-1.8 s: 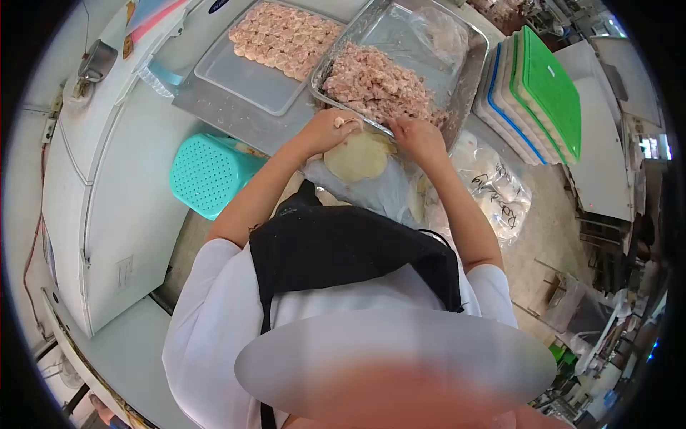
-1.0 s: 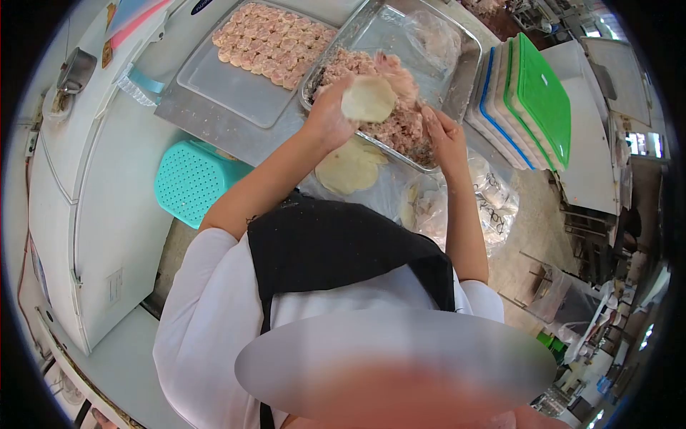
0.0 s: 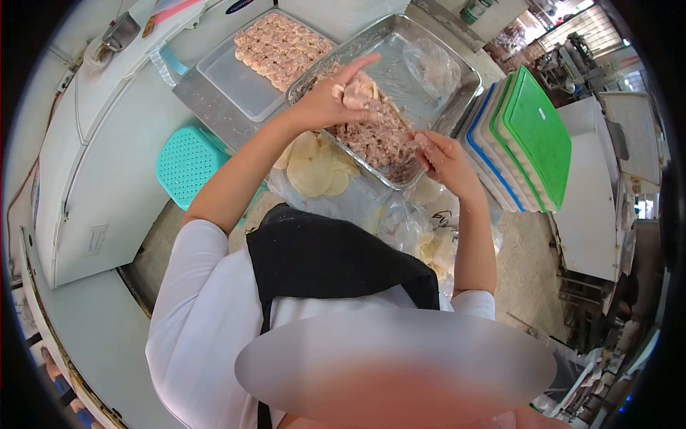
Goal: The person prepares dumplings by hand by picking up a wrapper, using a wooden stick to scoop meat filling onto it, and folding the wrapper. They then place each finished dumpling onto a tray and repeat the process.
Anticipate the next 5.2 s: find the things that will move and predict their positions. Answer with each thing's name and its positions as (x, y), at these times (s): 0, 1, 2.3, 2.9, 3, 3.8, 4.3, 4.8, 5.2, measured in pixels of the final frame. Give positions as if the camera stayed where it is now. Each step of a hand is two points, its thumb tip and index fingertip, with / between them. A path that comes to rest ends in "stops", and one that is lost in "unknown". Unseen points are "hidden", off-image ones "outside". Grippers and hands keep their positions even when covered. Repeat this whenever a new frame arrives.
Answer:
wooden stick: (403, 121) (399, 126) (374, 123) (363, 133) (364, 139) (266, 103) (239, 79) (312, 166) (314, 171)
dumpling wrapper: (358, 94) (339, 105) (334, 85) (342, 103) (341, 109) (247, 84) (196, 65) (224, 43) (224, 44)
left hand: (373, 111)/(378, 61) (354, 123)/(359, 96) (337, 112)/(353, 92) (347, 128)/(360, 95) (350, 134)/(363, 98) (260, 112)/(270, 91) (203, 85)/(218, 65) (226, 51)/(227, 39) (223, 47)/(229, 36)
right hand: (420, 138)/(408, 144) (415, 154)/(415, 148) (380, 146)/(388, 142) (377, 167)/(388, 152) (383, 176)/(393, 165) (289, 126)/(299, 114) (239, 100)/(256, 91) (297, 192)/(304, 189) (296, 199)/(302, 196)

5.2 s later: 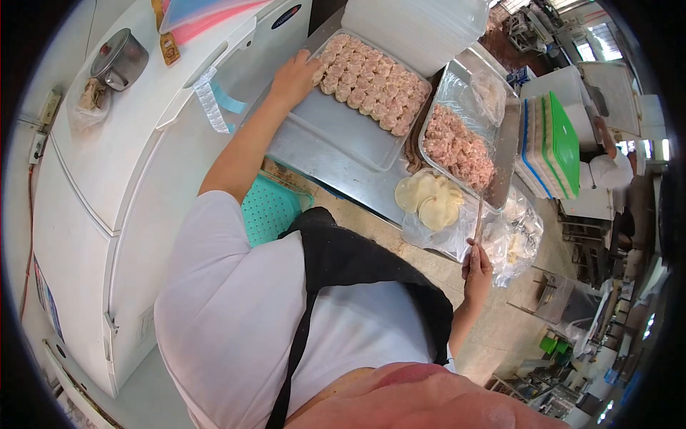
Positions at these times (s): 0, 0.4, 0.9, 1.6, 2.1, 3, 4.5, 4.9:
wooden stick: (478, 223) (484, 224) (503, 202) (492, 197) (484, 193) (506, 173) (506, 187) (524, 190)
dumpling wrapper: (316, 76) (320, 84) (330, 85) (313, 76) stops
dumpling wrapper: hidden hidden hidden (463, 219) (470, 184) (482, 146) (501, 176) (495, 177)
left hand: (308, 79)/(315, 65) (321, 89)/(326, 70) (348, 99)/(353, 80) (453, 221)/(452, 216) (471, 179)/(468, 170) (477, 115)/(484, 128) (502, 190)/(507, 171) (495, 195)/(498, 174)
right hand: (474, 247)/(468, 241) (481, 247)/(474, 240) (508, 217)/(508, 213) (501, 194)/(502, 198) (490, 199)/(491, 202) (515, 192)/(514, 186) (518, 208)/(513, 198) (534, 211)/(531, 201)

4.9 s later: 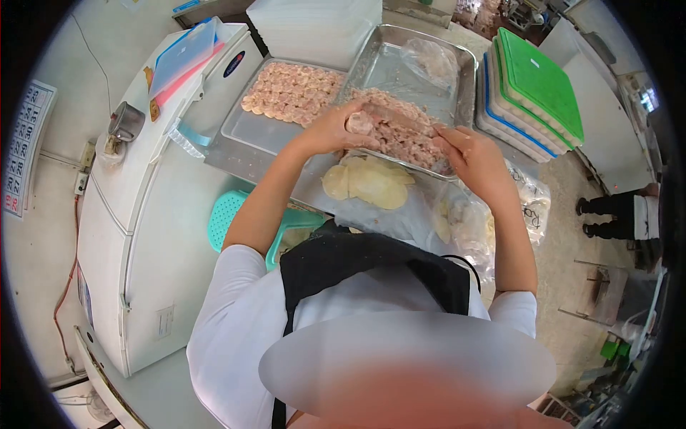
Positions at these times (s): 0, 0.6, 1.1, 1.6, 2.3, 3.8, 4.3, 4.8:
wooden stick: (405, 121) (411, 134) (436, 159) (425, 167) hidden (441, 118) (426, 122) (405, 140)
dumpling wrapper: (360, 123) (292, 137) (315, 130) stops
dumpling wrapper: hidden hidden hidden hidden (363, 160) (400, 103) (383, 117) (380, 128)
left hand: (377, 144)/(374, 120) (291, 147)/(293, 122) (312, 138)/(315, 107) (320, 137)/(323, 121) (352, 149)/(356, 145) (410, 113)/(412, 78) (399, 133)/(394, 115) (393, 149)/(397, 128)
right hand: (436, 144)/(435, 134) (416, 171)/(420, 166) (442, 188)/(438, 188) (442, 174)/(451, 176) (451, 156)/(461, 161) (460, 134)/(452, 130) (449, 142)/(445, 124) (442, 152)/(435, 144)

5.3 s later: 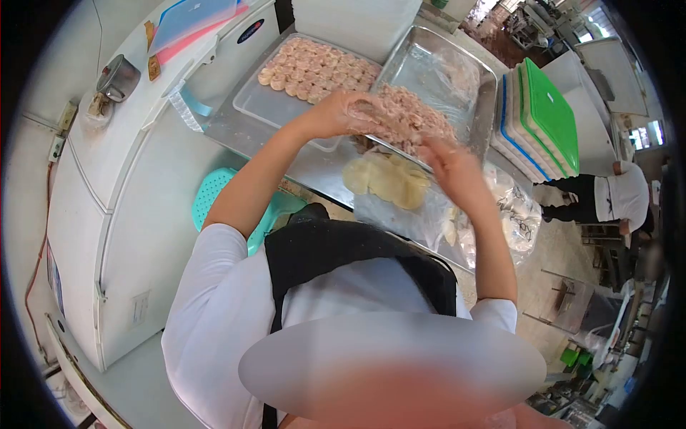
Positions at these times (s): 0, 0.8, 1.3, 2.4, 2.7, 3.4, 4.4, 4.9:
wooden stick: (397, 130) (450, 170) (455, 173) (480, 160) (470, 145) (478, 123) (467, 163) (434, 150)
dumpling wrapper: (361, 109) (328, 114) stops
dumpling wrapper: hidden hidden hidden (425, 142) (453, 127) (442, 105) (419, 125) (376, 102)
left hand: (376, 134)/(378, 110) (328, 120)/(328, 99) (384, 165)/(390, 147) (422, 133)/(423, 127) (426, 96)/(453, 103) (446, 106)/(440, 92) (429, 139)/(434, 113) (382, 121)/(383, 110)
right hand: (429, 150)/(428, 136) (450, 199)/(450, 194) (466, 182)/(469, 184) (487, 173)/(480, 169) (477, 155)/(474, 143) (498, 152)/(492, 139) (481, 188)/(480, 186) (435, 172)/(441, 163)

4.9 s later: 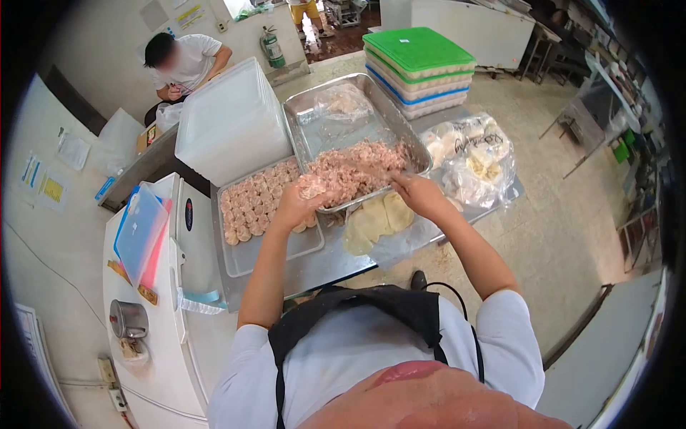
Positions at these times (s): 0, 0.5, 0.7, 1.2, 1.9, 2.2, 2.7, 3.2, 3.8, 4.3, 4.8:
wooden stick: (377, 174) (462, 264) (459, 267) (426, 214) (395, 151) (390, 155) (368, 178) (436, 176) (427, 187) (407, 174) (402, 157)
dumpling wrapper: (312, 188) (265, 222) (278, 219) (329, 213) (351, 164) (365, 161) (341, 183) (264, 246) (286, 226) stops
left hand: (328, 196)/(322, 187) (287, 227)/(280, 222) (299, 223)/(291, 216) (349, 228)/(345, 203) (367, 169)/(354, 152) (386, 167)/(374, 158) (364, 189)/(350, 180) (275, 253)/(259, 237) (289, 228)/(272, 207) (345, 212)/(340, 205) (391, 207)/(389, 207)
right hand: (393, 186)/(391, 175) (474, 272)/(470, 279) (462, 276)/(463, 284) (454, 223)/(451, 222) (422, 150)/(421, 150) (417, 154)/(408, 155) (399, 175)/(392, 171) (452, 199)/(445, 195) (444, 198)/(443, 209) (424, 164)/(427, 165) (416, 148)/(423, 147)

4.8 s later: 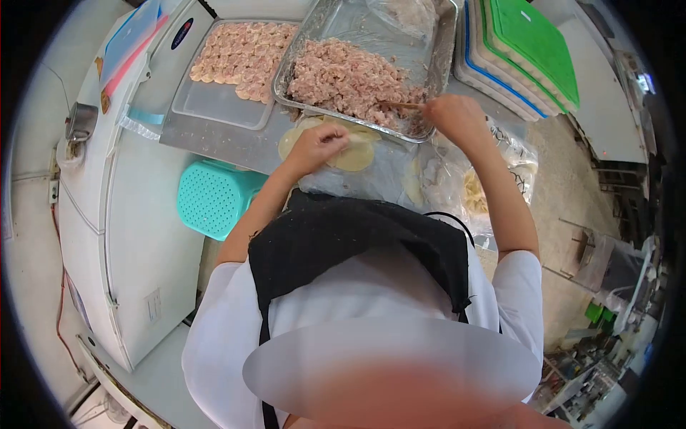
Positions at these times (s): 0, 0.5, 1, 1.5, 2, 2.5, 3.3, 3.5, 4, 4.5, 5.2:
wooden stick: (403, 105) (399, 82) (339, 71) (376, 40) (378, 83) (412, 73) (292, 96) (296, 102) (377, 166) (432, 114) (419, 120)
dumpling wrapper: (352, 150) (323, 68) (307, 48) (308, 34) (339, 76) (326, 76) (247, 84) (201, 90) (220, 92) (223, 92) (229, 92)
left hand: (345, 143)/(345, 141) (301, 59)/(316, 53) (278, 34)/(322, 36) (305, 27)/(325, 18) (351, 100)/(353, 83) (349, 86)/(342, 54) (273, 105)/(275, 82) (226, 108)/(228, 88) (227, 100)/(222, 75) (241, 101)/(236, 81) (324, 144)/(322, 136)
right hand: (426, 110)/(437, 115) (405, 86)/(402, 93) (368, 92)/(373, 84) (401, 69)/(402, 64) (406, 99)/(402, 87) (436, 94)/(434, 83) (325, 119)/(332, 106) (313, 125)/(323, 111) (376, 204)/(374, 198) (447, 117)/(466, 130) (441, 122)/(447, 122)

